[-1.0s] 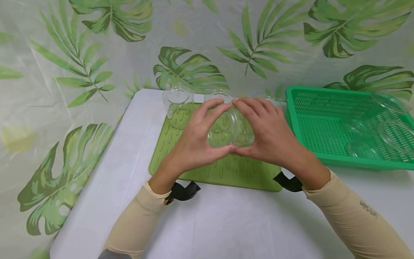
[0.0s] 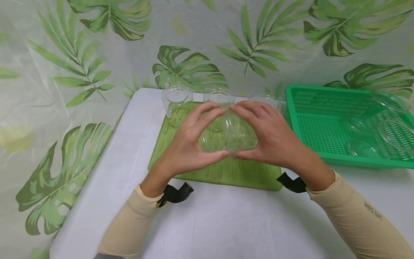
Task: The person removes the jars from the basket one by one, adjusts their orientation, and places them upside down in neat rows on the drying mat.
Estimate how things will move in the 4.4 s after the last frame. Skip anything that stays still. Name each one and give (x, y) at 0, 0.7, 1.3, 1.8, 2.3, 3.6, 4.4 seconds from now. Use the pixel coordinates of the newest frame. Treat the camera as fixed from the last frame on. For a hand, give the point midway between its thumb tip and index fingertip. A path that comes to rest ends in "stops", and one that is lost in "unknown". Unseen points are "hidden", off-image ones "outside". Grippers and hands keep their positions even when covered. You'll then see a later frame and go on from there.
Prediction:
clear plastic jar: (228, 131) (226, 133) (224, 134) (222, 135) (223, 136) (218, 130) (218, 132)
left hand: (229, 132) (222, 136) (217, 137) (212, 139) (210, 140) (193, 123) (195, 130)

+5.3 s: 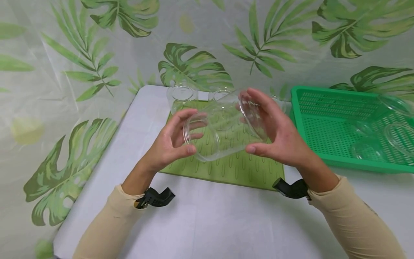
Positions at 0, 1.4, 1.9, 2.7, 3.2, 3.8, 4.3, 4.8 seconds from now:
clear plastic jar: (225, 128) (233, 131) (237, 132) (235, 130) (228, 131) (214, 133) (203, 134) (190, 137)
left hand: (200, 129) (173, 152) (173, 156) (171, 159) stops
right hand: (247, 120) (249, 128) (252, 127) (245, 123) (237, 125) (220, 127) (206, 130) (193, 130)

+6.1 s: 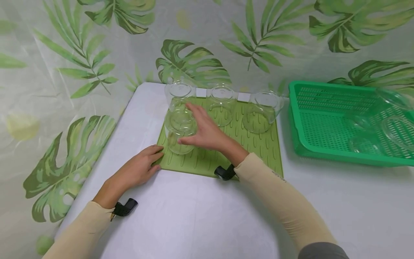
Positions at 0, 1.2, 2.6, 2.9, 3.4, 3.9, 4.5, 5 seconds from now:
right hand: (184, 121) (181, 123) (191, 133) (206, 133) (242, 112) (265, 97) (293, 88) (322, 87)

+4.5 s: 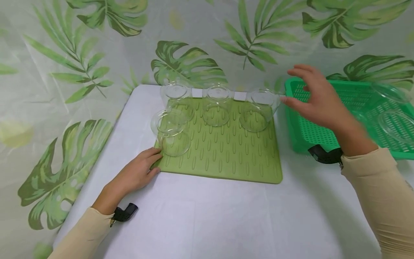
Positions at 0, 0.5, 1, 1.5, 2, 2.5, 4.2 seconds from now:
right hand: (287, 86) (316, 83) (338, 82) (340, 90) (351, 96) (383, 108) (401, 121)

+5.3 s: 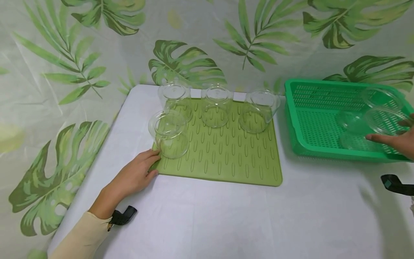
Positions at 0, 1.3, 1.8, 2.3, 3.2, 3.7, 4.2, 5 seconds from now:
clear plastic jar: (371, 130) (353, 110) (336, 105) (333, 102) (305, 101) (290, 96) (277, 103) (268, 110)
right hand: (391, 119) (364, 103) (347, 98) (340, 94) (311, 95) (296, 96) (284, 104) (274, 112)

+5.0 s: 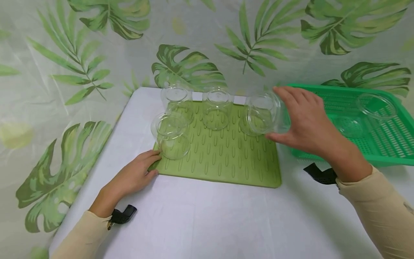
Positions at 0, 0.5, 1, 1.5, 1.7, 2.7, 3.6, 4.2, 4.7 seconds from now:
clear plastic jar: (267, 112) (267, 112) (261, 115) (258, 122) (256, 123) (244, 129) (241, 135) stops
left hand: (163, 163) (141, 139) (193, 107) (228, 122) (232, 124) (242, 136) (240, 142) (236, 145) (234, 142)
right hand: (273, 114) (272, 113) (266, 115) (262, 123) (259, 125) (247, 131) (244, 138) (251, 140) (259, 137)

